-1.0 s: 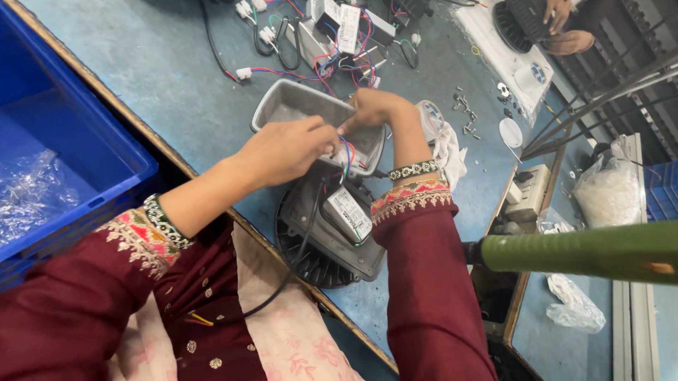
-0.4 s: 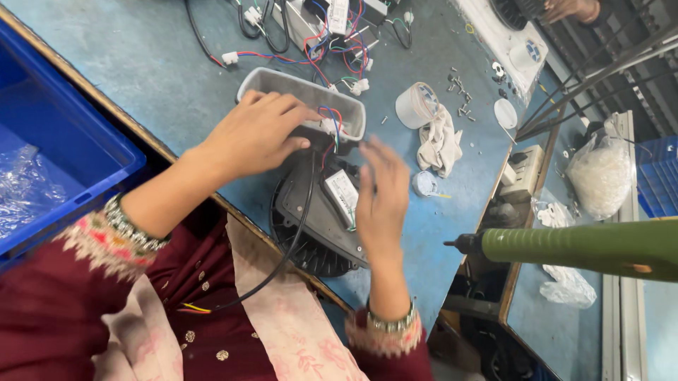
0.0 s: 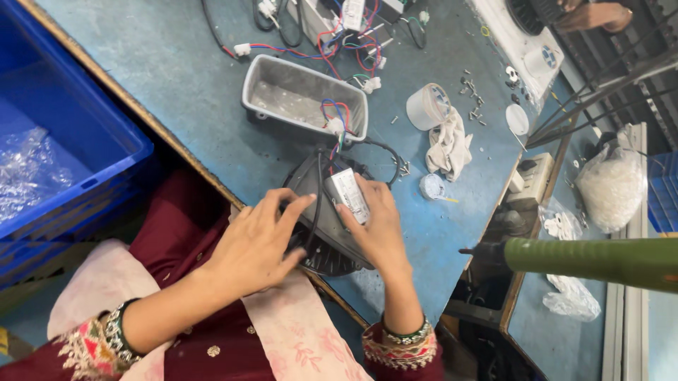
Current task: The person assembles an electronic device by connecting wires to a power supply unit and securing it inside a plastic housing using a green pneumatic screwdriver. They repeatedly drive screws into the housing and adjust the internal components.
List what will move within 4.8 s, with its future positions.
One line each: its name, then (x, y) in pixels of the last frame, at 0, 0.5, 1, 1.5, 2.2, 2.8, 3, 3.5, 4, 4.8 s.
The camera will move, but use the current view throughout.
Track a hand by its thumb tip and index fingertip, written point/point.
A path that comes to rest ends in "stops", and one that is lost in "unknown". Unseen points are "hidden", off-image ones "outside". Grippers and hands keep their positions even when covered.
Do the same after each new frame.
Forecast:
grey rectangular housing cover: (304, 99) (304, 99) (304, 99) (253, 150) (291, 123) (289, 99) stops
round black finned lamp housing: (331, 217) (334, 217) (331, 215) (336, 231) (330, 222) (314, 213) (320, 215) (299, 214) (299, 212) (304, 211)
white-labelled power supply unit: (349, 197) (359, 207) (355, 203) (353, 215) (353, 212) (325, 208) (326, 217) (318, 204) (317, 208) (323, 213)
green powered screwdriver: (583, 259) (583, 259) (583, 259) (583, 259) (583, 259) (583, 259) (583, 259) (583, 259) (642, 264) (550, 220)
black power cable: (311, 233) (319, 243) (328, 255) (339, 269) (310, 280) stops
left hand: (304, 250)/(305, 195) (326, 272)/(323, 213) (277, 199)/(289, 186) (314, 226)/(320, 184) (266, 165)/(270, 150) (280, 176)/(296, 135) (319, 238)/(356, 205) (326, 229)/(337, 196) (321, 234)/(342, 202) (330, 237)/(349, 203)
right hand: (341, 208)/(356, 177) (359, 227)/(356, 186) (353, 222)/(353, 183) (350, 241)/(346, 195) (322, 260)/(364, 207) (331, 261)/(381, 207) (334, 288)/(385, 199) (297, 271)/(362, 211) (615, 285)/(634, 234) (553, 280)/(484, 216)

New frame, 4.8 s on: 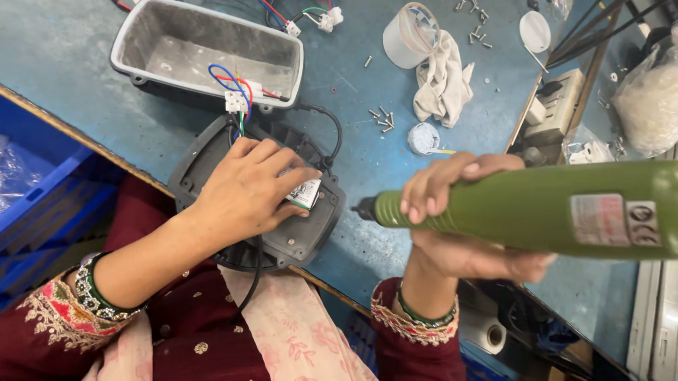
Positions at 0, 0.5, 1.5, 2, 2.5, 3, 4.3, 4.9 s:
white-labelled power supply unit: (295, 187) (299, 186) (300, 177) (269, 156) (253, 155) (250, 160) (243, 157) (262, 165)
green powered screwdriver: (530, 208) (475, 185) (486, 168) (564, 169) (547, 188) (517, 182) (496, 176) (508, 178)
left hand: (301, 215)/(317, 175) (306, 214)/(318, 176) (308, 209)/(320, 170) (317, 190)/(318, 183) (312, 183)/(312, 177) (299, 226)/(299, 208) (308, 188)/(307, 178) (293, 228)/(309, 187)
right hand: (560, 253)/(470, 177) (511, 228)/(429, 157) (528, 208)/(436, 141) (574, 210)/(508, 135) (549, 226)/(485, 151) (518, 225)/(441, 157) (496, 221)/(428, 156) (511, 224)/(440, 158)

